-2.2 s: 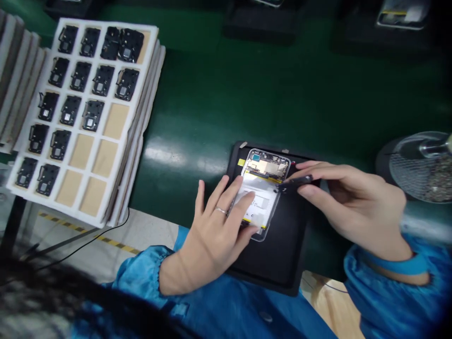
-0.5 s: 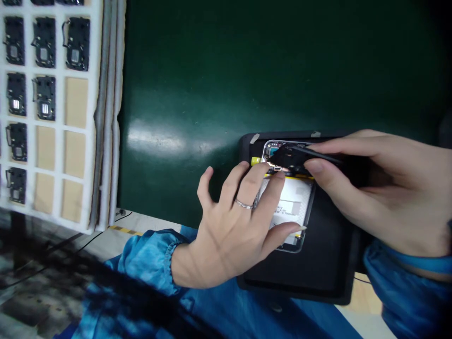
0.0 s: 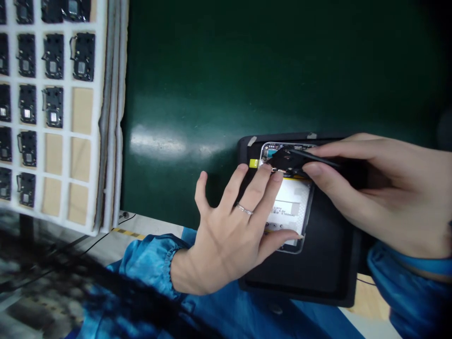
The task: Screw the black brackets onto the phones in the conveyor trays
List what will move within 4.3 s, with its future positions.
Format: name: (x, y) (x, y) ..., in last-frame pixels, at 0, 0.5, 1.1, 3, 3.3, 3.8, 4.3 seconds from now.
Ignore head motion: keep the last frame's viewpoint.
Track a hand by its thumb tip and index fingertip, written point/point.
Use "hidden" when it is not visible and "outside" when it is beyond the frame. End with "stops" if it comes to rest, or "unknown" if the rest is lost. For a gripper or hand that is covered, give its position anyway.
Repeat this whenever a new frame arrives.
left hand: (295, 229)/(278, 178) (306, 242)/(278, 175) (304, 234)/(279, 178) (270, 164)/(274, 157) (273, 166)/(272, 159) (306, 211)/(295, 164) (290, 213)/(302, 157)
right hand: (312, 171)/(311, 153) (314, 175)/(313, 154) (315, 173)/(311, 154) (323, 190)/(306, 160) (316, 187)/(305, 161) (326, 191)/(310, 161) unknown

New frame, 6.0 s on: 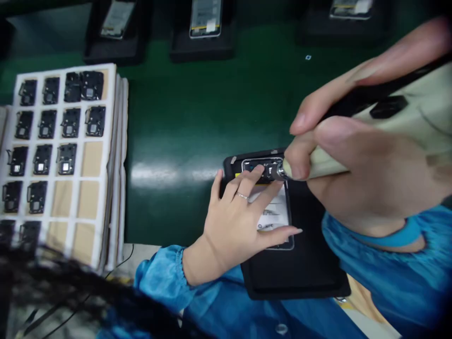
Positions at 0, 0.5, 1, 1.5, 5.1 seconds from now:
black plastic bracket: (95, 121) (95, 121) (95, 121) (95, 121) (166, 137)
open phone with white battery: (268, 204) (268, 204) (268, 204) (253, 191) (198, 25)
black tray: (284, 224) (284, 224) (284, 224) (260, 217) (196, 44)
cream electric screwdriver: (381, 127) outside outside hidden (400, 111)
left hand: (297, 229)/(280, 183) (298, 228)/(280, 187) (291, 232)/(275, 192) (234, 258)/(252, 244) (151, 155)/(129, 130)

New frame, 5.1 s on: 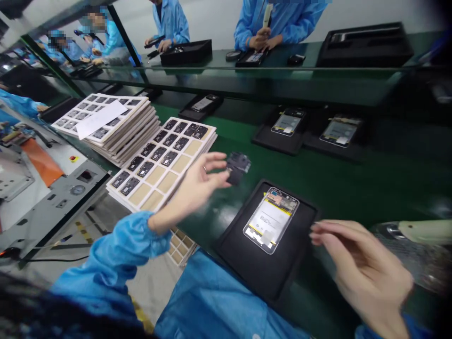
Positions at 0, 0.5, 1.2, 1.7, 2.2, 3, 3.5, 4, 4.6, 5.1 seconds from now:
black plastic bracket: (238, 167) (311, 236) (298, 217) (292, 219) (294, 218) (297, 219) (297, 220) (296, 220) (299, 221) (295, 221)
left hand: (230, 171)/(224, 156) (303, 233)/(294, 227) (246, 250)/(276, 227) (278, 245)/(287, 232) (281, 245)/(284, 229) (282, 245)/(288, 230) (288, 252)/(285, 227) (288, 249)/(286, 230) (295, 270)/(302, 237) (277, 217)/(289, 210)
right hand: (324, 244)/(318, 227) (309, 243)/(289, 225) (311, 221)/(302, 209) (304, 224)/(295, 211) (306, 225)/(299, 211) (309, 224)/(301, 211) (308, 223)/(300, 212) (308, 223)/(300, 211) (310, 222)/(304, 211) (306, 221)/(299, 211)

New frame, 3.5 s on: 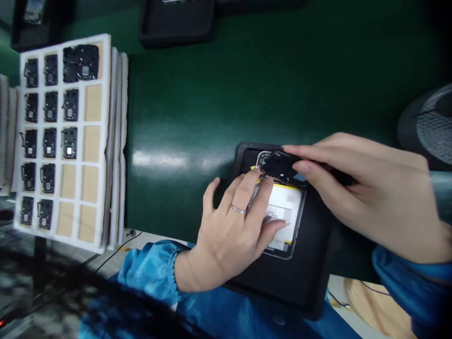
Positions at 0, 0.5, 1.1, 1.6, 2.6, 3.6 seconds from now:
black plastic bracket: (284, 168) (284, 168) (287, 167) (281, 170) (282, 169) (277, 157)
left hand: (282, 218)/(270, 181) (281, 216)/(271, 183) (294, 231)/(295, 187) (254, 179)/(270, 158) (261, 173)/(270, 158) (304, 227)/(293, 165)
right hand: (304, 170)/(287, 152) (305, 170)/(286, 152) (307, 165)/(292, 147) (300, 167)/(285, 151) (303, 191)/(291, 166) unknown

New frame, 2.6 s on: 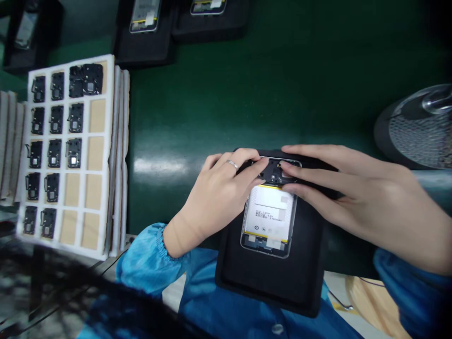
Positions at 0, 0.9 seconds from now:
black plastic bracket: (275, 171) (271, 160)
left hand: (257, 176)/(264, 162) (299, 225)/(286, 168)

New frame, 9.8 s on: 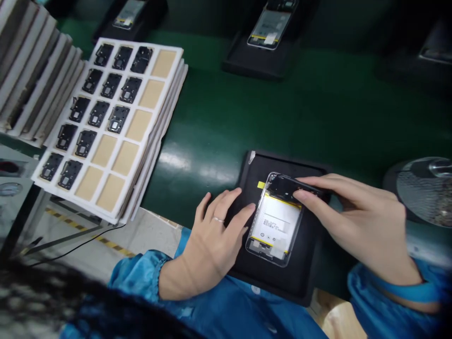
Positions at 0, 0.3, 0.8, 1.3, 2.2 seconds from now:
left hand: (237, 223)/(252, 207) (270, 219)/(272, 198) (280, 221)/(276, 196) (282, 228)/(280, 199) (288, 238)/(276, 196)

